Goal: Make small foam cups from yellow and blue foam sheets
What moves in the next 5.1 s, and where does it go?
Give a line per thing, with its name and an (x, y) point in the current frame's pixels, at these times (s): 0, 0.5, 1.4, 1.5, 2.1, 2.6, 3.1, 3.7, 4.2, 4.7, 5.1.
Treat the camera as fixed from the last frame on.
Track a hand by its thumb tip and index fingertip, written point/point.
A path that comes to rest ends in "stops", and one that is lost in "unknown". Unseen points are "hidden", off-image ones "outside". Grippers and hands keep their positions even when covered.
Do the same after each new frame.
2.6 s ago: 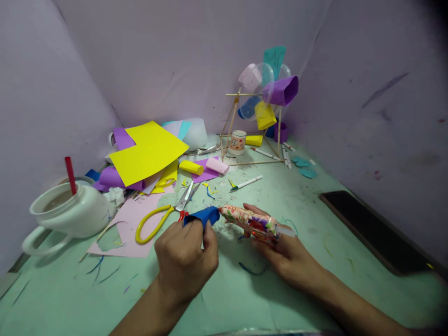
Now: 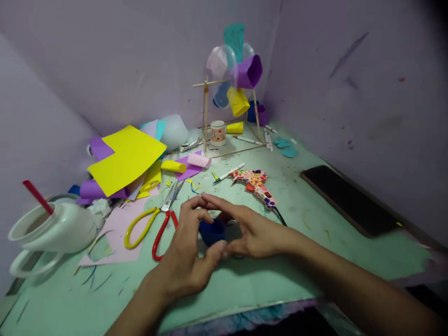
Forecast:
blue foam cup: (212, 231) (222, 253) (210, 249) (209, 248) (207, 253) (206, 243) (190, 258) (192, 234) (194, 231) (209, 209) (204, 208)
left hand: (217, 243)/(213, 229) (177, 212)/(180, 207) (173, 222)/(175, 220) (172, 222)/(174, 220) (172, 222)/(173, 220) (162, 205)/(175, 203) (176, 206)/(200, 202) (164, 201)/(191, 197) (166, 200)/(182, 198) (148, 196)/(169, 191) (157, 197)/(168, 191)
right hand: (221, 255)/(201, 193) (230, 275)/(209, 237) (206, 266)/(199, 247) (205, 260)/(200, 248) (197, 254)/(201, 249) (204, 256)/(199, 231) (182, 275)/(169, 263) (182, 243)/(184, 225) (181, 224)/(189, 222) (207, 193)/(203, 203) (207, 194)/(193, 207)

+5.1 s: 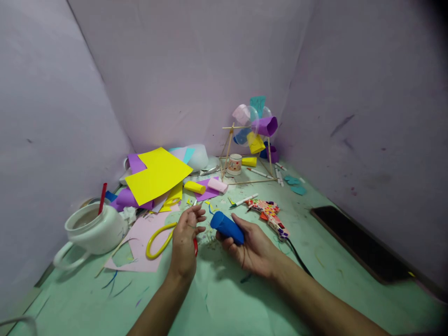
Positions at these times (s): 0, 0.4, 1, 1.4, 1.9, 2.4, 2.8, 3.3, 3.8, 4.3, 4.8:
blue foam cup: (227, 228) (223, 229) (214, 232) (221, 232) (215, 252) (218, 252) (213, 265) (213, 266) (214, 264) (215, 246) (220, 245)
left hand: (195, 210)/(200, 206) (211, 219)/(211, 209) (222, 237)/(206, 221) (222, 232)/(211, 212) (191, 210)/(211, 210) (190, 209)/(214, 209) (190, 209)/(208, 208) (205, 212)/(219, 217) (194, 208)/(206, 207) (199, 212)/(215, 219) (197, 215)/(219, 216)
right hand: (230, 215)/(218, 225) (230, 216)/(208, 230) (227, 218)/(226, 228) (227, 236)/(227, 237) (215, 263)/(209, 261) (218, 259)/(225, 273) (210, 285)/(227, 306) (212, 295)/(208, 298) (211, 271)/(217, 288) (224, 269)/(222, 276) (212, 259)/(213, 263)

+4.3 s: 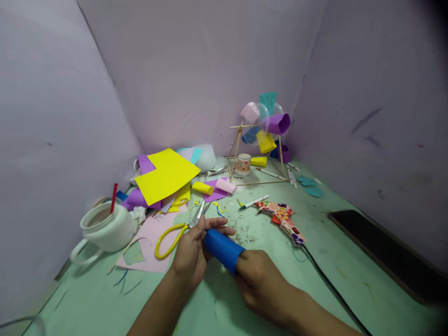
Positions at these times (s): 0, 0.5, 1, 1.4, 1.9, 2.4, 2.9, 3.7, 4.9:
blue foam cup: (224, 250) (230, 250) (223, 265) (223, 265) (226, 229) (242, 246) (252, 240) (254, 234) (255, 228)
left hand: (207, 215)/(224, 222) (205, 217)/(228, 219) (206, 212)/(229, 217) (205, 211)/(228, 215) (218, 228)/(217, 211) (232, 234)/(237, 222) (179, 244)/(183, 225) (182, 245)/(184, 244) unknown
right hand: (234, 276)/(232, 283) (222, 264)/(222, 268) (222, 279)/(227, 292) (221, 283)/(223, 288) (235, 263)/(227, 243) (238, 225)/(223, 231) (248, 222)/(234, 226) (248, 216)/(237, 220) (250, 212)/(241, 214)

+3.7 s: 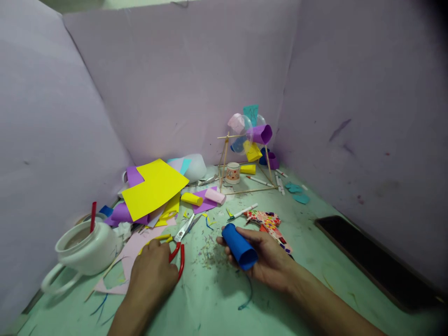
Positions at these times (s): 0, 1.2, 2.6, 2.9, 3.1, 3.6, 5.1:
blue foam cup: (239, 246) (241, 240) (235, 253) (234, 253) (235, 253) (236, 251) (236, 257)
scissors with red and yellow handles: (176, 240) hidden (203, 255) (202, 254) (202, 255) (201, 255) hidden
right hand: (234, 228)/(223, 232) (237, 223)/(227, 226) (230, 236)/(225, 234) (230, 237)/(224, 234) (230, 237)/(223, 233) (230, 235)/(226, 231) (226, 247)/(221, 231)

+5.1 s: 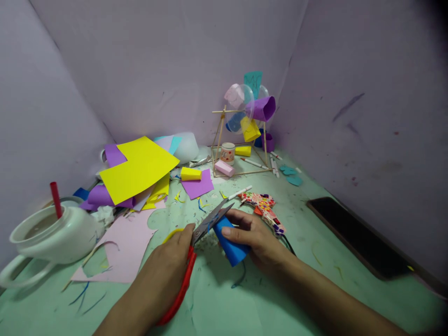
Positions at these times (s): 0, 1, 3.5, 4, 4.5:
blue foam cup: (232, 242) (237, 232) (236, 235) stops
right hand: (221, 232)/(215, 214) (229, 219)/(219, 212) (228, 228)/(219, 206) (225, 232)/(216, 213) (223, 234)/(215, 215)

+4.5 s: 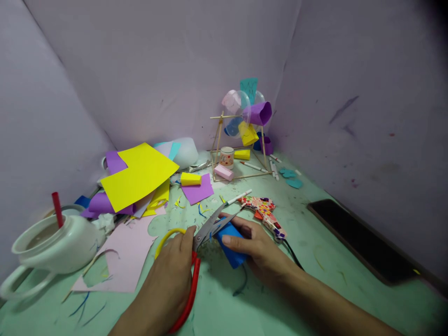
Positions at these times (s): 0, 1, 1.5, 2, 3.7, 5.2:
right hand: (223, 241)/(214, 221) (230, 221)/(220, 213) (227, 230)/(214, 221) (226, 232)/(214, 221) (225, 238)/(215, 225) (223, 237)/(217, 218)

